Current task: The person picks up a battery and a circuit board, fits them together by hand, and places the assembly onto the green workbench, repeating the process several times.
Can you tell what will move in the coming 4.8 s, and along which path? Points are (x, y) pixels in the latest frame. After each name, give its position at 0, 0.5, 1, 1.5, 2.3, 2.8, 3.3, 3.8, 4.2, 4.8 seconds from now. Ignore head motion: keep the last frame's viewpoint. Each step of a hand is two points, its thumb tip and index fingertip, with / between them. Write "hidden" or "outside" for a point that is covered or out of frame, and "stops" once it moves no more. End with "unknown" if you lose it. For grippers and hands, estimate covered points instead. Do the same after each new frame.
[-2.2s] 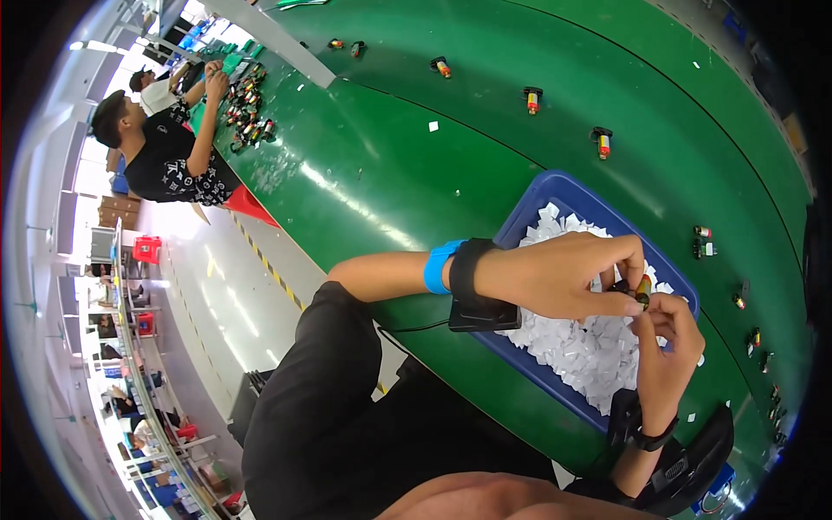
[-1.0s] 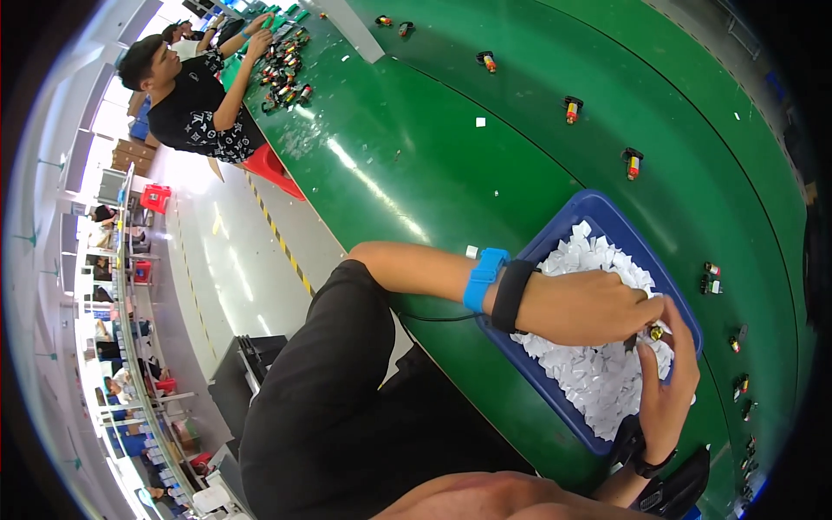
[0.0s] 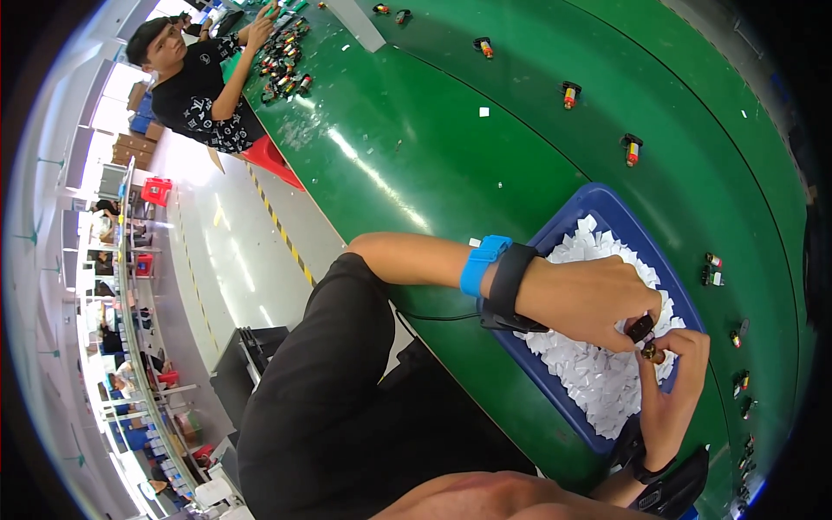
battery and circuit board assembly: (647, 341) (659, 361) (672, 352) (678, 350) (699, 365) (683, 374) (695, 378) (717, 258) (718, 238) (718, 238)
battery and circuit board assembly: (712, 269) (712, 269) (712, 269) (712, 269) (712, 269) (712, 269) (712, 269) (712, 269) (708, 267) (729, 376)
left hand: (625, 347)/(642, 323) (651, 353)/(663, 339) (643, 349)/(664, 342) (644, 358)/(671, 332) (653, 351)/(688, 320) (641, 351)/(687, 340) (646, 342)/(682, 335) (664, 196)/(662, 174) (682, 249)/(690, 240) (665, 301)/(673, 314)
right hand: (650, 360)/(663, 347) (645, 373)/(668, 362) (654, 375)/(668, 366) (660, 358)/(681, 357) (662, 366)/(676, 352) (663, 375)/(662, 366) (666, 366)/(656, 356) (619, 379)/(627, 364) (633, 369)/(640, 359) (673, 344)/(686, 328)

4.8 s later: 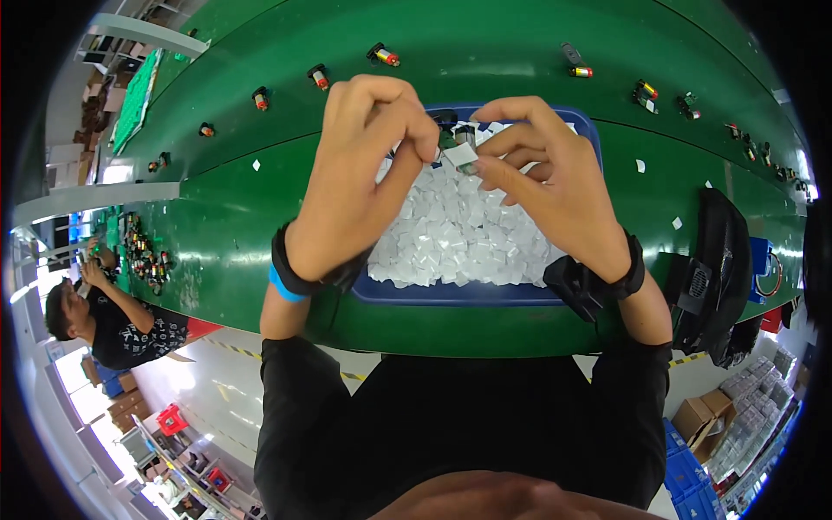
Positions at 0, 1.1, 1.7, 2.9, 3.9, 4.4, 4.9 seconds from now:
battery and circuit board assembly: (454, 140) (468, 155) (469, 143) (449, 178) (440, 177) (432, 165) (440, 160)
left hand: (416, 150)/(426, 151) (433, 157)/(413, 176) (451, 198)/(440, 180) (436, 185)/(439, 157) (438, 181)/(462, 155) (452, 192)/(463, 157) (443, 185)/(441, 139)
right hand: (480, 164)/(484, 136) (478, 170)/(472, 144) (502, 161)/(506, 147) (476, 196)/(485, 169) (477, 202)/(472, 182) (472, 181)/(479, 161) (474, 178)/(472, 159)

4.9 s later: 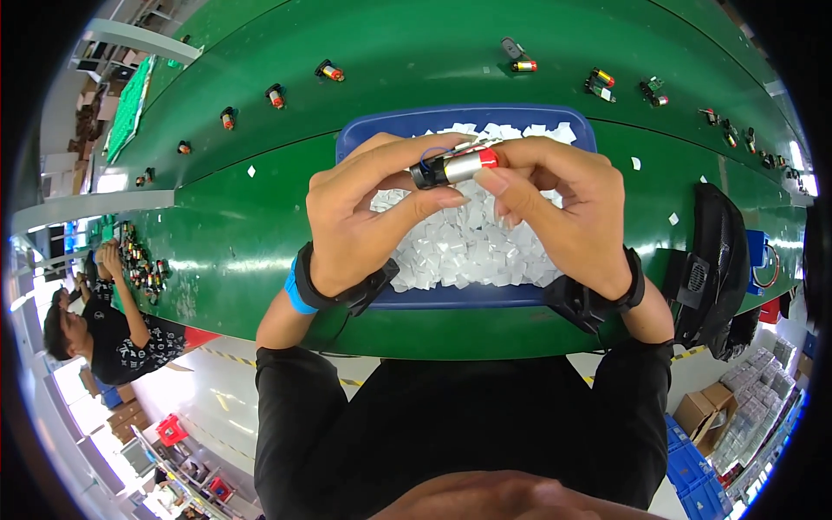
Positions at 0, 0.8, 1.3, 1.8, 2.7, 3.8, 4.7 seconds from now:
battery and circuit board assembly: (454, 164) (427, 157) (429, 66) (425, 68) (406, 75) stops
battery and circuit board assembly: (519, 57) (519, 57) (519, 57) (513, 64) (447, 133) (471, 178) (476, 173)
left hand: (450, 189)/(448, 142) (440, 159)/(435, 121) (449, 62)/(435, 53) (496, 66)/(480, 50) (451, 163)/(458, 146) (442, 175)/(451, 171) (469, 201)/(474, 161)
right hand: (482, 182)/(479, 162) (473, 191)/(459, 181) (465, 236)/(446, 215) (526, 115)/(537, 85) (492, 178)/(486, 156) (485, 198)/(491, 170) (492, 177)/(494, 170)

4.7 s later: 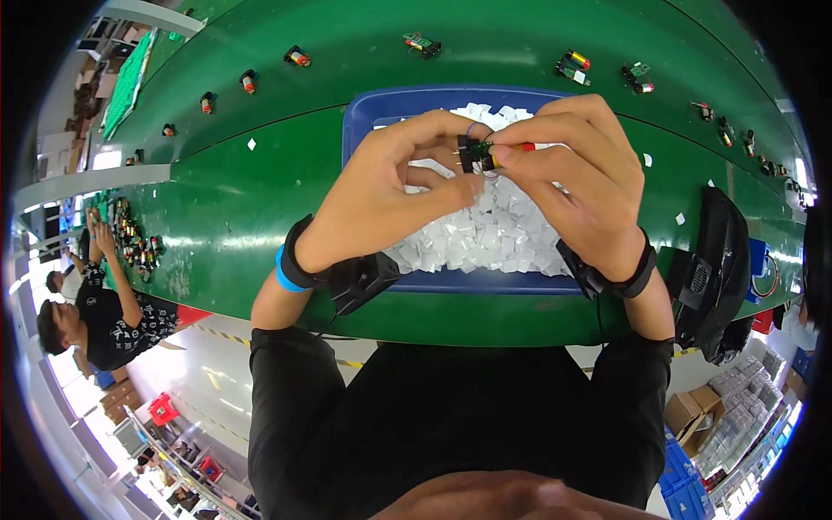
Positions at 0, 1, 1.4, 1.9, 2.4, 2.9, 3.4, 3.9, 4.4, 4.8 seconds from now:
battery and circuit board assembly: (491, 153) (480, 159) (473, 151) (460, 58) (441, 52) (422, 45) (403, 40) stops
battery and circuit board assembly: (573, 66) (573, 66) (573, 66) (573, 66) (554, 64) (516, 99) (513, 150) (518, 122) (528, 105) (524, 115)
left hand: (480, 183)/(486, 141) (477, 175)/(488, 123) (475, 169)/(484, 123) (476, 67)/(469, 60) (535, 57)/(532, 41) (506, 102)/(497, 84) (503, 193)/(492, 165) (495, 126)/(493, 110) (508, 145)/(482, 79) (514, 158)/(496, 125)
right hand: (505, 159)/(510, 152) (502, 177)/(501, 154) (500, 173)/(489, 160) (481, 187)/(475, 171) (478, 191)/(485, 187) (526, 129)/(529, 93) (534, 151)/(538, 144) (540, 143)/(529, 127) (550, 140)/(553, 122) (547, 136)/(550, 121)

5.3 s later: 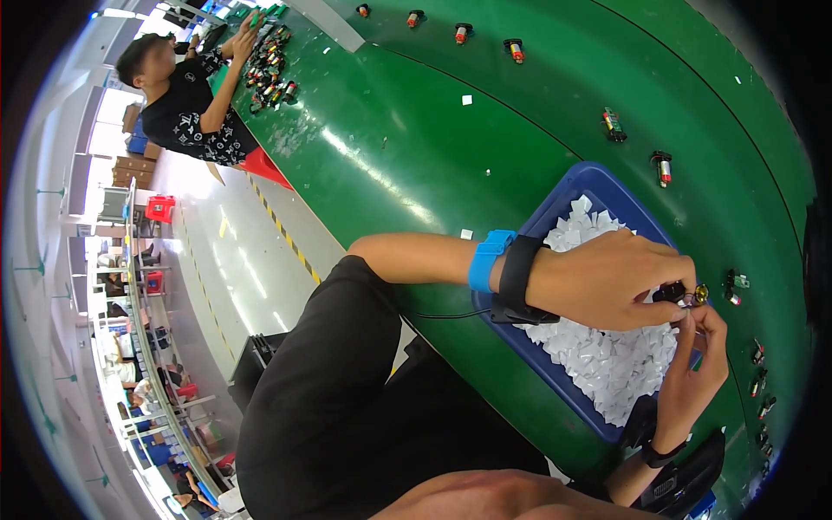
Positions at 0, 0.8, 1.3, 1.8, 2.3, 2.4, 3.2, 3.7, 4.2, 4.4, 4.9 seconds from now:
battery and circuit board assembly: (684, 295) (690, 297) (687, 318) (674, 320) (680, 320) (677, 318) (684, 325) (704, 349) (699, 341) (702, 343) (704, 351)
left hand: (671, 319)/(675, 293) (678, 311)/(673, 289) (669, 320)/(669, 306) (654, 332)/(664, 311) (674, 310)/(687, 297) (666, 308)/(683, 298) (657, 340)/(690, 310) (672, 350)/(712, 307) (669, 342)/(715, 306) (670, 338)/(714, 306) (663, 348)/(703, 305)
right hand: (690, 319)/(694, 311) (689, 334)/(693, 327) (694, 329)/(712, 304) (679, 333)/(706, 314) (665, 341)/(680, 334) (665, 342)/(678, 334) (671, 342)/(689, 336) (674, 363)/(715, 344) (674, 357)/(701, 338) (680, 362)/(695, 345) (696, 374)/(708, 347)

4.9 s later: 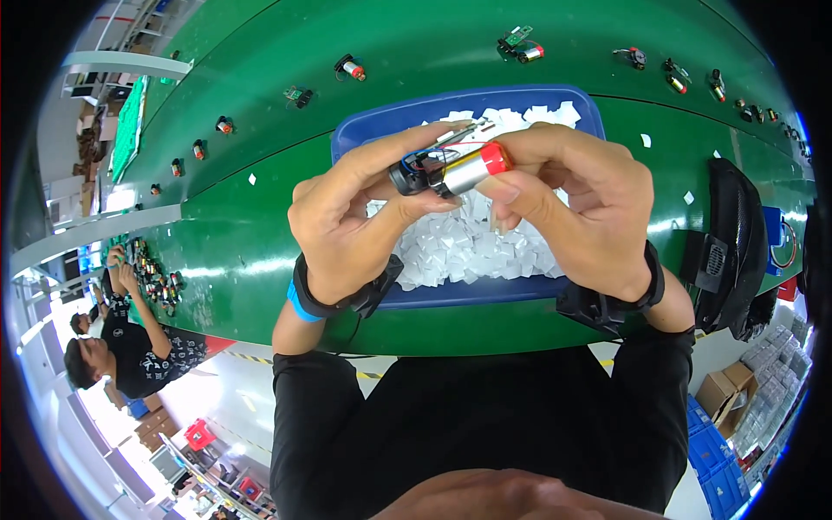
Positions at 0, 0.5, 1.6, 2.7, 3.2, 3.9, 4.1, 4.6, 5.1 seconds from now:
battery and circuit board assembly: (451, 165) (461, 172) (465, 194) (374, 63) stops
battery and circuit board assembly: (521, 45) (521, 45) (521, 45) (470, 113) (459, 141) (451, 123) (470, 142) (464, 158) (471, 162)
left hand: (450, 200)/(425, 131) (469, 208)/(444, 135) (470, 198)/(472, 182) (468, 126)/(449, 98) (421, 154)/(430, 134) (456, 167)/(445, 135) (459, 174)/(449, 138) (471, 177)/(473, 142) (482, 185)/(481, 146)
right hand: (485, 187)/(477, 148) (489, 191)/(479, 150) (494, 215)/(478, 190) (497, 133)/(501, 115) (509, 167)/(503, 164) (517, 134)/(522, 116) (509, 145)/(512, 118) (504, 172)/(501, 162) (510, 169)/(511, 158)

